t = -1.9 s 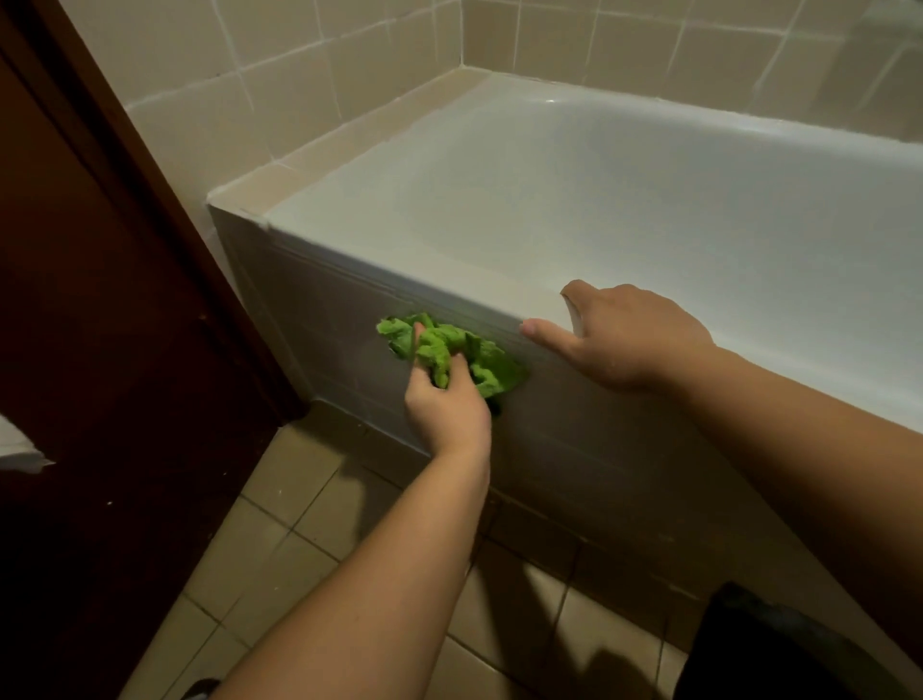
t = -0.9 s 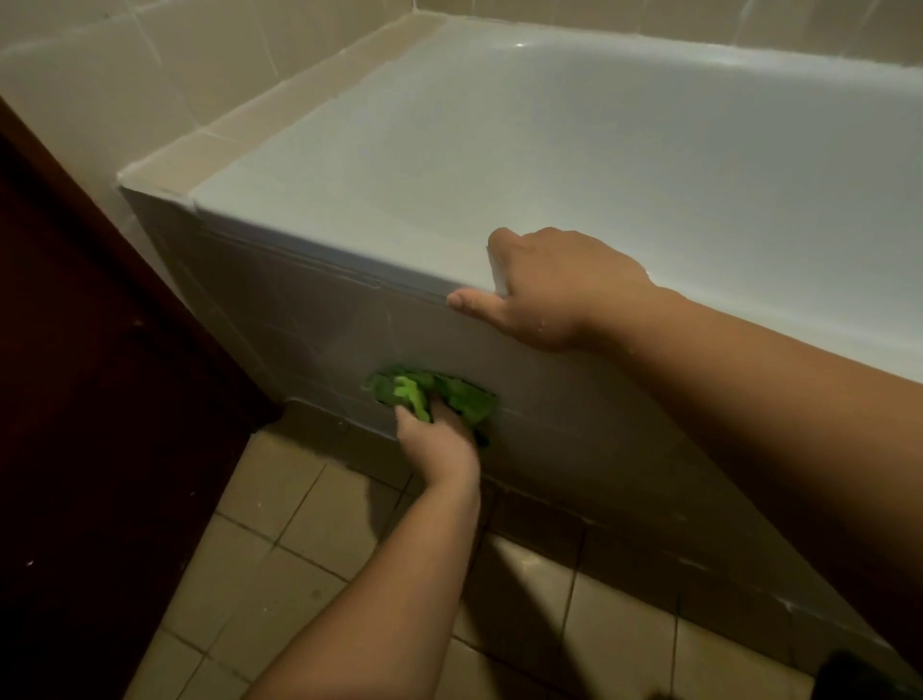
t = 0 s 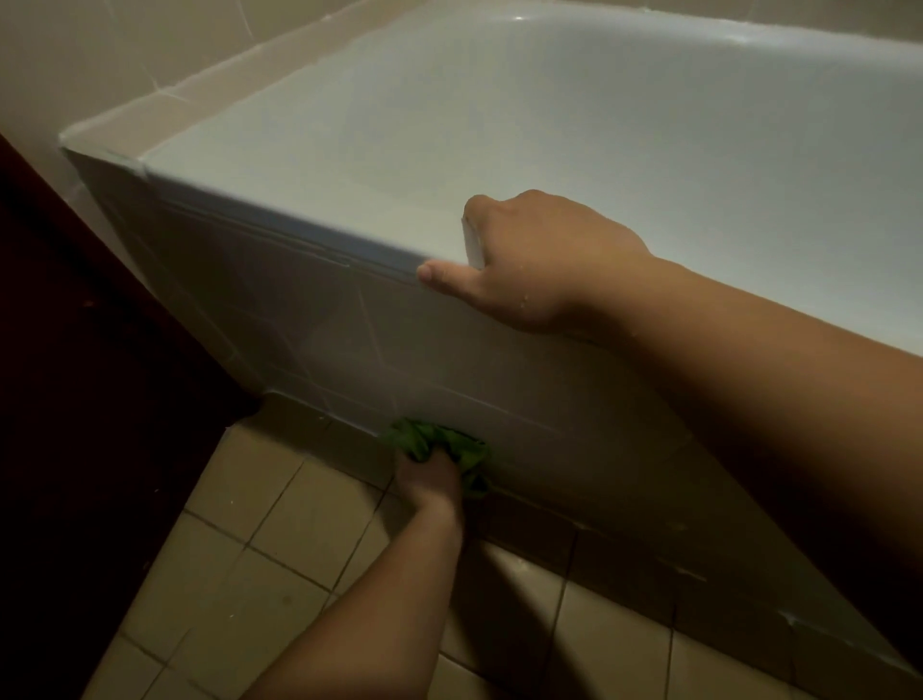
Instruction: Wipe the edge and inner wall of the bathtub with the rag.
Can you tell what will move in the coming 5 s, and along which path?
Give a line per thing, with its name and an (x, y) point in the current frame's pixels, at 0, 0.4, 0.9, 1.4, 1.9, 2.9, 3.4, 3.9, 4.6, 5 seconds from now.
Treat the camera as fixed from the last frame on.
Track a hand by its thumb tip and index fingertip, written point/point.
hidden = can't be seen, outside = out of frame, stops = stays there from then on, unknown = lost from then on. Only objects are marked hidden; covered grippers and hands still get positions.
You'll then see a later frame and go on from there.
green cleaning rag: (440, 445) (487, 460) (569, 391) (632, 413) (613, 456) (563, 477) (564, 501) (568, 495) (571, 474) outside
left hand: (441, 449)/(430, 433) (475, 447)/(470, 454) (601, 386)/(544, 355) (658, 419)/(592, 376) (613, 449)/(599, 454) (550, 471)/(548, 471) (542, 513)/(547, 504) (552, 486)/(543, 476) (568, 474)/(563, 433) outside/(896, 385)
right hand: (424, 259)/(490, 248) (418, 259)/(484, 260) (617, 278)/(622, 269) (700, 282)/(688, 303) (684, 291)/(717, 321) (648, 281)/(712, 321) (637, 278)/(702, 316) (639, 266)/(684, 305) (712, 247)/(682, 270) outside

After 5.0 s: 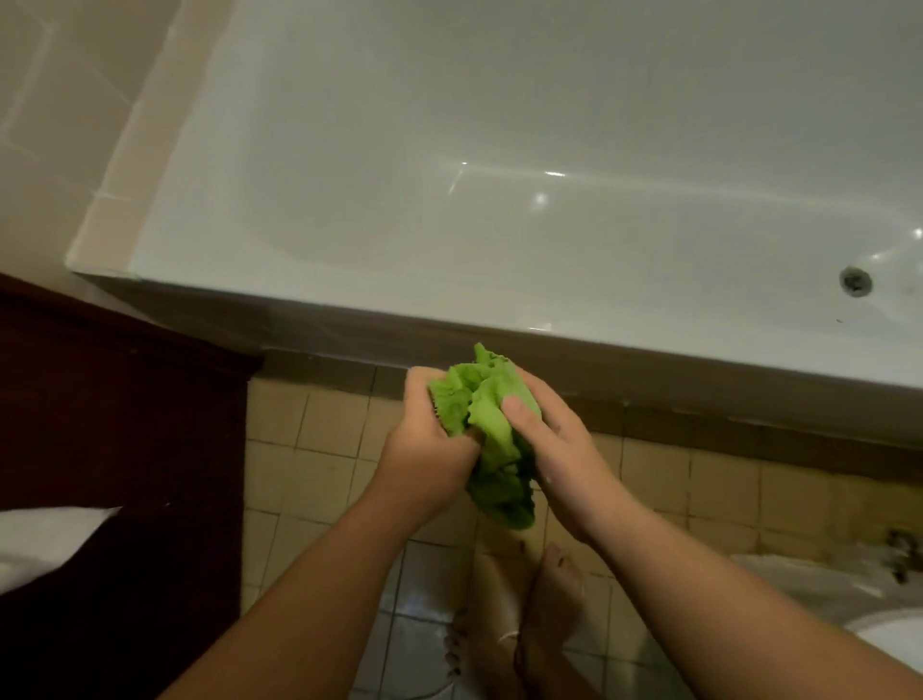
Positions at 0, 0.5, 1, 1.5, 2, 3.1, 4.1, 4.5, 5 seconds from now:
green cleaning rag: (487, 424) (570, 453) (594, 428) (578, 374) (601, 370) (544, 370) (547, 380) (569, 387) (573, 383)
left hand: (481, 432)/(462, 391) (535, 434)/(522, 421) (498, 318)/(509, 282) (530, 297)/(519, 295) (583, 304)/(568, 301) (602, 339)/(618, 287) (611, 339)/(636, 290) (627, 351)/(657, 309) (638, 355)/(668, 313)
right hand: (499, 403)/(492, 365) (570, 434)/(564, 403) (617, 406)/(620, 403) (604, 383)/(620, 402) (612, 363)/(625, 374) (546, 356)/(560, 365) (566, 387)/(562, 388) (578, 374)/(579, 379) (579, 376)/(585, 381)

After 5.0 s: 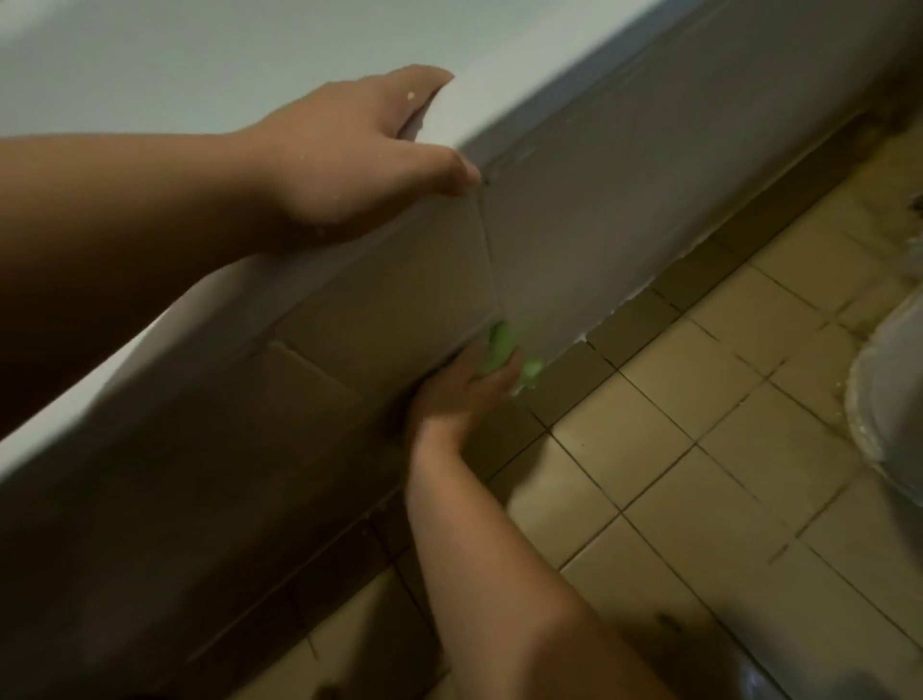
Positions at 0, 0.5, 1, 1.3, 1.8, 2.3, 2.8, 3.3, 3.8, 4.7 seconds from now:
green cleaning rag: (498, 357) (500, 387) (530, 380) (592, 311) (599, 210) (581, 178) (683, 116) (729, 95) (716, 123) outside
left hand: (476, 156)/(464, 97) (505, 154)/(502, 54) (524, 139)/(521, 13) (539, 128)/outside (576, 81)/outside (586, 34)/outside (625, 28)/(571, 16) outside outside outside
right hand: (491, 339)/(510, 345) (487, 367)/(508, 360) (521, 362)/(533, 367) (588, 299)/(590, 295) (578, 200)/(632, 205) (528, 183)/(609, 155) (649, 96)/(706, 79) (696, 73)/(750, 56) (687, 101)/(738, 89) outside

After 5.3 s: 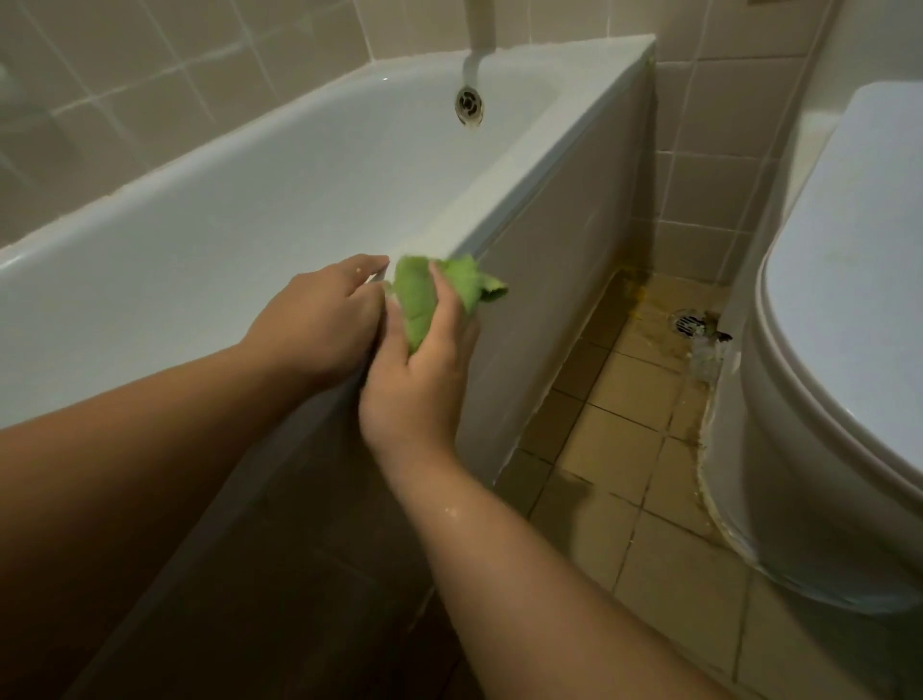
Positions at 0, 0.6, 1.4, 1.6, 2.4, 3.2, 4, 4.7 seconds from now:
green cleaning rag: (433, 294) (471, 282) (450, 336) (486, 296) (506, 429) (497, 470) (521, 293) (532, 219)
left hand: (379, 278)/(392, 259) (364, 295)/(362, 283) (347, 345)/(334, 321) (390, 342)/(353, 281) (433, 300)/(407, 276) (456, 275)/(430, 255) (480, 226)/(448, 198) (492, 182)/(478, 161)
right hand: (391, 296)/(429, 254) (439, 277)/(474, 257) (419, 332)/(457, 311) (462, 293)/(494, 276) (533, 411)/(518, 418) (493, 463)/(512, 451) (528, 282)/(547, 286) (510, 222)/(540, 205)

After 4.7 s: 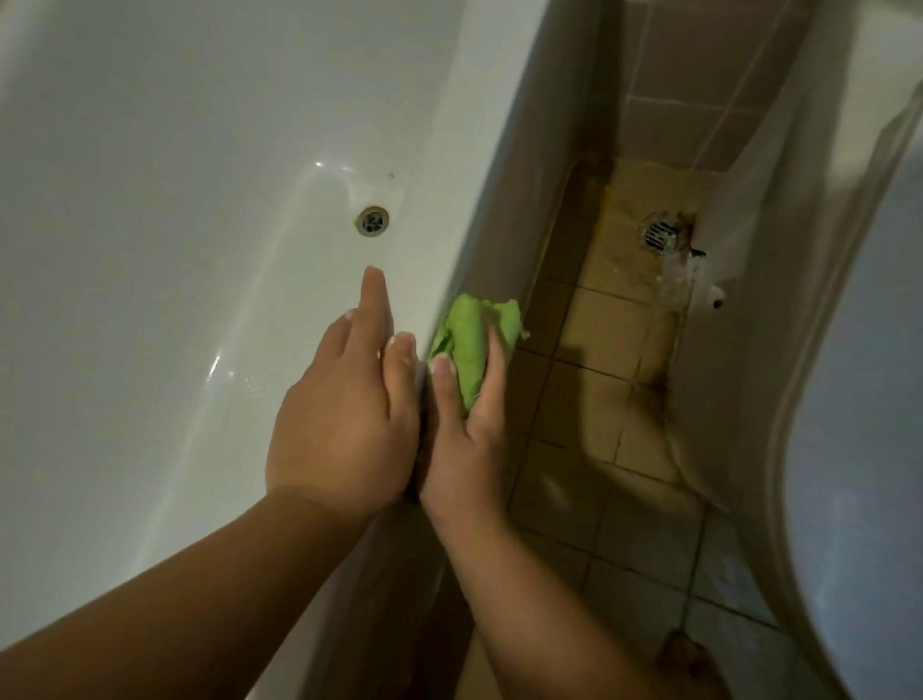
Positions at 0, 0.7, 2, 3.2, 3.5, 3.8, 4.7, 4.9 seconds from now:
green cleaning rag: (472, 342) (514, 267) (498, 382) (542, 243) (534, 258) (536, 188) (568, 54) (564, 138)
left hand: (403, 334)/(371, 260) (439, 284)/(392, 210) (474, 248)/(423, 136) (502, 197)/(457, 79) (509, 182)/(462, 64) (517, 134)/(470, 48) (537, 38)/outside (541, 13)/outside
right hand: (441, 354)/(478, 311) (505, 260)/(535, 250) (492, 393)/(514, 385) (541, 245)/(554, 240) (529, 254)/(545, 249) (523, 195)/(546, 188) (552, 58)/(583, 36) (558, 126)/(578, 129)

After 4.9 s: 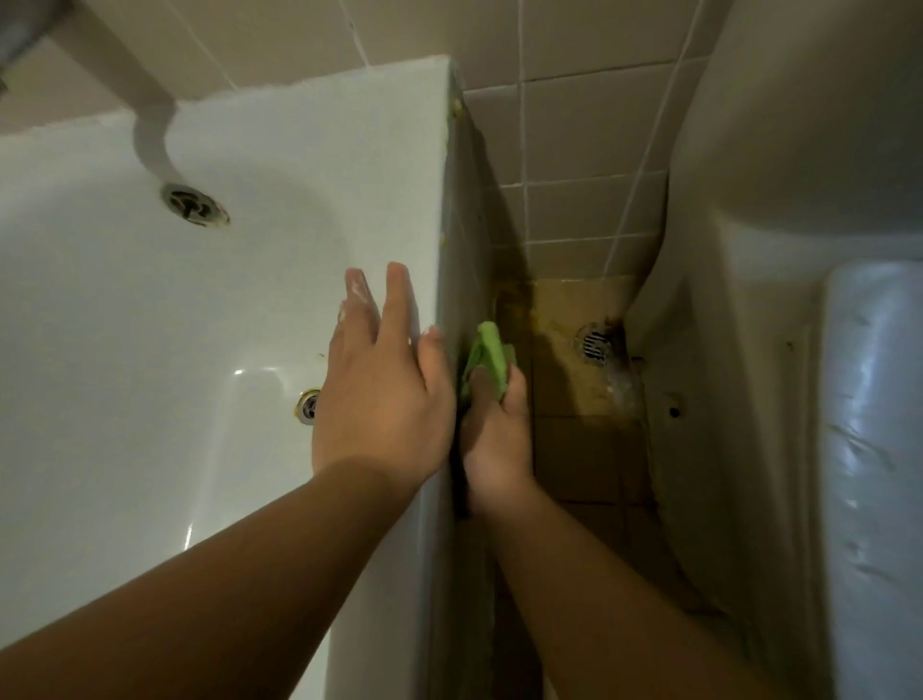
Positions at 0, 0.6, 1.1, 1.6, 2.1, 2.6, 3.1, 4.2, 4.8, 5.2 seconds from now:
green cleaning rag: (487, 361) (482, 280) (488, 340) (491, 360) (493, 362) (494, 362) (495, 314) (486, 191) (503, 141) (455, 98)
left hand: (434, 321)/(395, 253) (419, 253)/(388, 195) (453, 253)/(407, 164) (452, 235)/(416, 141) (449, 224)/(425, 130) (451, 211)/(432, 116) (453, 197)/(436, 101) (456, 170)/(419, 81) (432, 146)/(415, 85) (377, 136)/(391, 94)
right hand: (479, 361)/(497, 341) (464, 281)/(487, 260) (477, 337)/(497, 320) (490, 363)/(509, 361) (494, 372)/(502, 364) (499, 351)/(500, 361) (504, 305)/(499, 312) (476, 198)/(493, 183) (509, 109)/(524, 112) (435, 96)/(452, 72)

